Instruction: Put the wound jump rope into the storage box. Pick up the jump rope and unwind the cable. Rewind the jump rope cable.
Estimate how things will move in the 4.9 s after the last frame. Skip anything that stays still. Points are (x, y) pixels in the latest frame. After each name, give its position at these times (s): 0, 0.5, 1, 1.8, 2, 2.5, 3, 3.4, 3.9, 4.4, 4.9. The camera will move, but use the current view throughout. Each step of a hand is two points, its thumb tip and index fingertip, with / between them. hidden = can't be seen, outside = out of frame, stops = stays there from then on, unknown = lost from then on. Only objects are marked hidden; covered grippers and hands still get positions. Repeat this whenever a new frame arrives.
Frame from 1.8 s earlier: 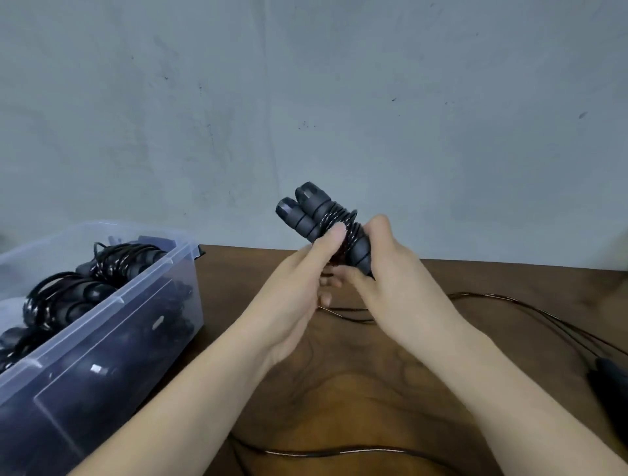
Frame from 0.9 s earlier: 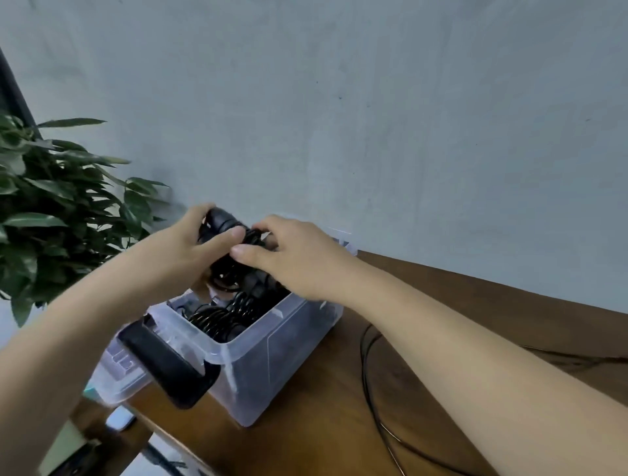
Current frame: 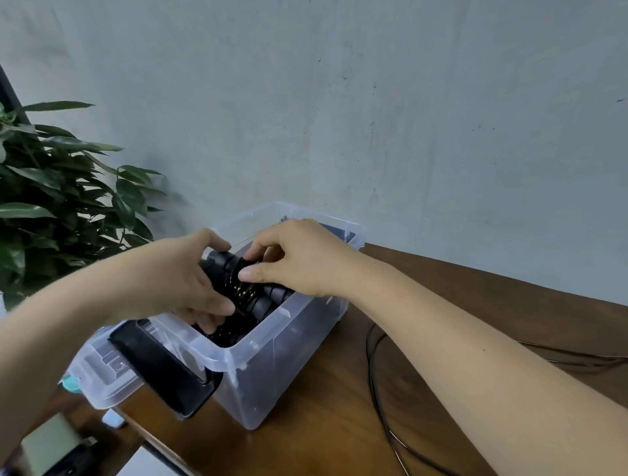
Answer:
black jump rope: (569, 357) (569, 357) (569, 357) (569, 357) outside outside (529, 382) (535, 395) (524, 386) (508, 418) (512, 420)
left hand: (238, 310)/(234, 254) (251, 330)/(234, 264) (348, 245)/(343, 242) outside outside outside (570, 400)/(563, 360) (545, 369)/(517, 335) (565, 394)/(545, 362) (510, 336)/(531, 384) (544, 326)/(566, 388)
right hand: (243, 271)/(246, 262) (253, 277)/(250, 262) (346, 275)/(334, 261) outside outside outside (582, 427)/(579, 353) (589, 446)/(575, 366) (563, 430)/(572, 367) (575, 466)/(561, 439) outside/(582, 441)

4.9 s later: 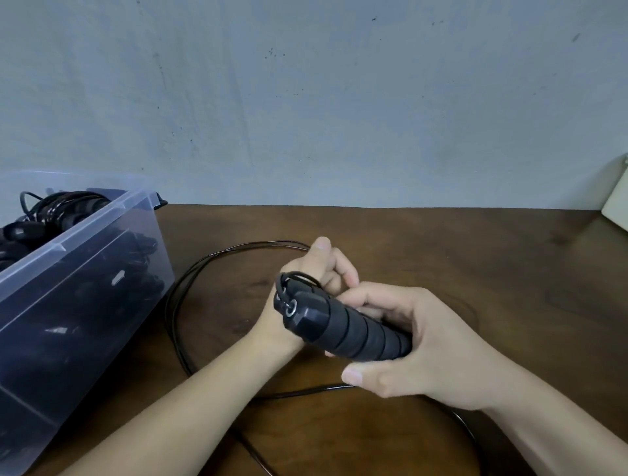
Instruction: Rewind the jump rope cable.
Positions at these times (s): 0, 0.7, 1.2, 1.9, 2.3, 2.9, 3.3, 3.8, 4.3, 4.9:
black jump rope: (345, 327) (404, 257) (374, 289) (383, 295) (391, 263) (365, 323) (376, 254) (356, 307) (353, 311) (378, 269)
left hand: (320, 237)/(347, 286) (376, 295)/(369, 329) (358, 306)/(328, 315) (335, 288)/(345, 315) (372, 318)/(352, 335) (333, 293)/(305, 312) (365, 315)/(354, 330) (344, 292)/(334, 306) (315, 289)/(330, 303) (379, 330)/(359, 340)
right hand: (344, 373)/(330, 330) (417, 252)/(400, 238) (376, 301)/(375, 283) (409, 336)/(394, 290) (383, 289)/(401, 254) (397, 352)/(379, 325) (395, 264)/(395, 264) (368, 294)/(365, 302) (388, 303)/(360, 308) (391, 282)/(392, 272)

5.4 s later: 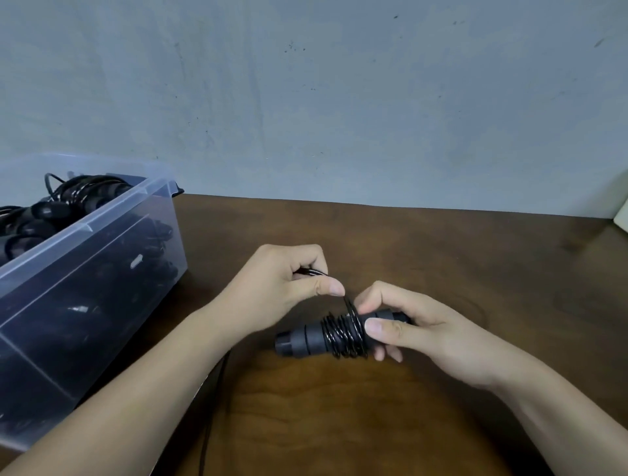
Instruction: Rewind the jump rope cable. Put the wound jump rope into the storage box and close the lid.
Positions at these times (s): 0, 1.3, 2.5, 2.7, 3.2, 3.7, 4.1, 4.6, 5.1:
black jump rope: (343, 334) (347, 314) (372, 282) (358, 303) (365, 295) (360, 272) (349, 260) (298, 207) outside
left hand: (342, 289)/(314, 292) (361, 296)/(323, 297) (385, 324)/(367, 325) (359, 291)/(332, 291) (324, 293)/(326, 303) (386, 320)/(370, 314) (345, 248)/(357, 251) (277, 178)/(296, 193) outside/(57, 157)
right hand: (370, 321)/(362, 323) (369, 292)/(366, 307) (389, 283)/(389, 279) (376, 293)/(374, 295) (413, 281)/(409, 288) (397, 274)/(389, 262) (376, 291)/(375, 278) (313, 259)/(350, 183) outside/(18, 76)

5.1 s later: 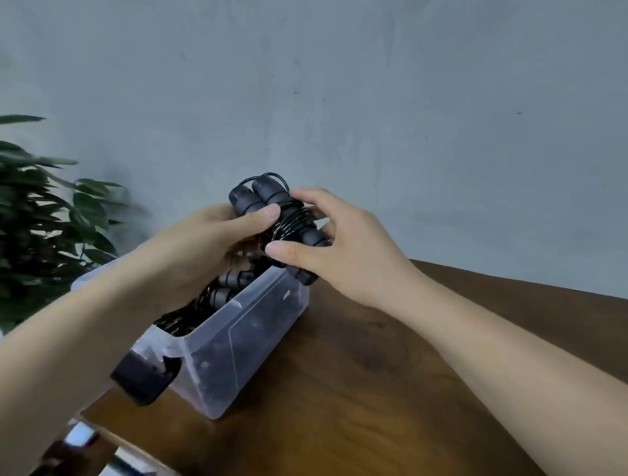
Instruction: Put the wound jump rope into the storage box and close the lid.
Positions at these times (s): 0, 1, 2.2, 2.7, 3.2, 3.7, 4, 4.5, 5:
black jump rope: (282, 226) (124, 287) (166, 281) (301, 227) (301, 227) (301, 227) (301, 227) (301, 227) hidden
clear plastic storage box: (221, 329) (221, 329) (238, 302) (340, 277) (375, 281) stops
clear lid with black handle: hidden (41, 349) (41, 349) (41, 349) (41, 349) (113, 316) (109, 312) (210, 166) (344, 179)
left hand: (279, 212)/(286, 230) (153, 306)/(167, 262) (195, 286)/(194, 266) (276, 230)/(299, 219) (296, 230)/(316, 218) (192, 323)/(181, 302) (177, 321)/(164, 317) (233, 216)/(232, 206) (318, 228)/(321, 220)
right hand: (269, 246)/(287, 189) (164, 302)/(153, 290) (338, 235)/(336, 240) (421, 259)/(413, 240) (301, 271)/(305, 226) (303, 274)/(303, 221) (303, 275)/(304, 221) (299, 271)/(312, 204) (372, 255)/(369, 232)

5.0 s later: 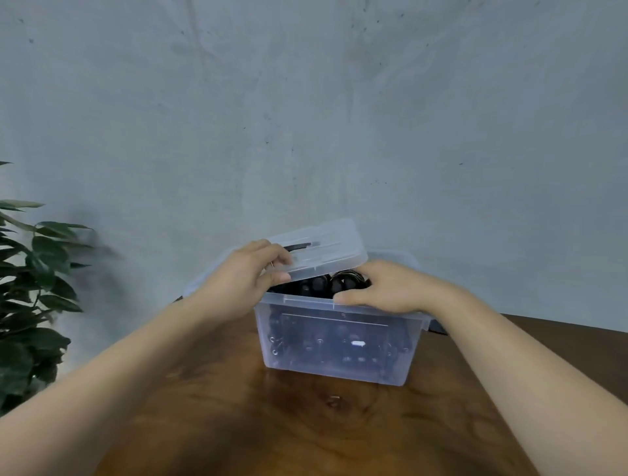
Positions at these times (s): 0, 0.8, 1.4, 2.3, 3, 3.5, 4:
clear lid with black handle: (289, 255) (358, 269) (345, 272) (341, 275) (349, 273) (351, 269) (364, 247)
left hand: (285, 274)/(288, 265) (350, 277)/(354, 277) (285, 264)/(283, 249) (271, 260)/(271, 277) (263, 258)/(260, 264) (266, 257)/(265, 255) (308, 256)/(303, 243)
right hand: (337, 298)/(335, 275) (408, 271)/(424, 257) (415, 272)/(421, 258) (408, 261)/(417, 266) (406, 263)/(422, 258) (418, 275)/(427, 285) (421, 270)/(425, 283)

